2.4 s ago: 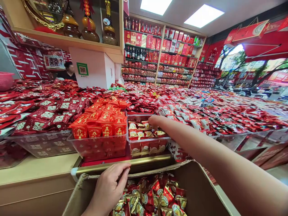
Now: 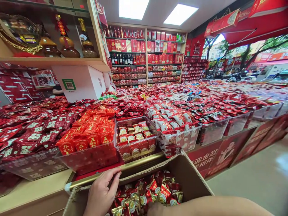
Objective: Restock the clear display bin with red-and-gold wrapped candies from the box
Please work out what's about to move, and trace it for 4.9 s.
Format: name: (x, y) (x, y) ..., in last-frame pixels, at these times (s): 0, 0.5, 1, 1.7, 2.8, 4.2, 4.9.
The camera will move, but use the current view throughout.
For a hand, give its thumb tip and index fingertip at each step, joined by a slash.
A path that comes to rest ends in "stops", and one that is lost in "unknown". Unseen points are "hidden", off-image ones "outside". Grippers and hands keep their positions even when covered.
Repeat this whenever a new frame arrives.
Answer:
red-and-gold wrapped candy: hidden (137, 188) (147, 169) (142, 185) (131, 178) hidden hidden
left hand: (120, 176)/(122, 170) (122, 178)/(126, 165) (136, 189)/(137, 177) (150, 192)/(149, 199) (134, 182)/(140, 188) (119, 173)/(120, 173) (118, 173)/(120, 173)
right hand: outside (134, 192)/(135, 185) (147, 155)/(147, 163) (141, 167)/(145, 178) (139, 186)/(134, 183) (127, 129)/(126, 128) (127, 131)/(128, 130)

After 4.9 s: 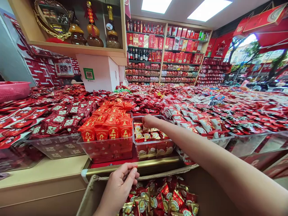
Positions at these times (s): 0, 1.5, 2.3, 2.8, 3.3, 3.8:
right hand: (143, 127)/(143, 125) (143, 130)/(140, 126) (164, 134)/(162, 134) (161, 132)/(158, 131) (150, 129)/(148, 129) (148, 129)/(146, 127)

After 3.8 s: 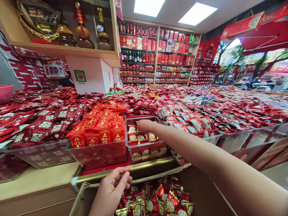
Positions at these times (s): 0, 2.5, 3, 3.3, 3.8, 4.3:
red-and-gold wrapped candy: hidden hidden (153, 188) (156, 191) (155, 189) (153, 182)
left hand: (130, 173)/(130, 172) (133, 173)/(131, 169) (162, 197)/(155, 178) (165, 196)/(156, 178) (152, 182)/(151, 175) (153, 185)/(141, 167)

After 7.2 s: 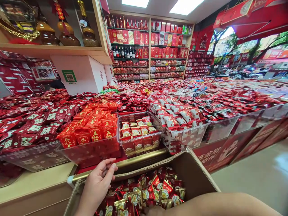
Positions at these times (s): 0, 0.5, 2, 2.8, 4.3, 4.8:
red-and-gold wrapped candy: hidden (135, 178) (137, 171) hidden hidden hidden
left hand: (117, 165)/(115, 161) (128, 173)/(129, 170) (137, 175)/(133, 162) (119, 169)/(119, 162) (121, 169)/(121, 164) (135, 181)/(134, 170)
right hand: outside (131, 197)/(133, 186) (143, 164)/(145, 170) (124, 120)/(126, 122) outside (136, 169)/(141, 169)

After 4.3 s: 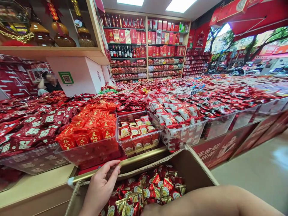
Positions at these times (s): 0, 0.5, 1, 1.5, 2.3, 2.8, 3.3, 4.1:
red-and-gold wrapped candy: hidden (134, 178) (138, 178) (136, 170) (129, 120) hidden hidden hidden
left hand: (121, 168)/(121, 163) (135, 180)/(134, 168) (140, 180)/(133, 159) (138, 178)/(128, 155) (117, 166)/(117, 159) (118, 170)/(120, 165) stops
right hand: outside (135, 168)/(141, 167) (140, 166)/(145, 171) (141, 168)/(144, 166) (132, 119)/(133, 118) (123, 121)/(125, 119) (122, 123)/(125, 122) (120, 131)/(124, 130)

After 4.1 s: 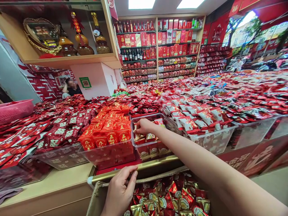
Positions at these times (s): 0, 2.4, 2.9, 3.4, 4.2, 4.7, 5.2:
red-and-gold wrapped candy: hidden (150, 177) (151, 176) (153, 170) (156, 173) (149, 166) hidden
left hand: (137, 174)/(139, 169) (149, 177)/(149, 170) (145, 171)/(150, 169) (154, 179)/(144, 162) (155, 177)/(150, 178) (139, 170)/(140, 171) (140, 174)/(140, 182)
right hand: (135, 133)/(138, 131) (154, 186)/(162, 191) (160, 175)/(156, 184) (161, 171)/(157, 170) (158, 180)/(157, 170) (160, 171)/(156, 169) (147, 121)/(145, 120)

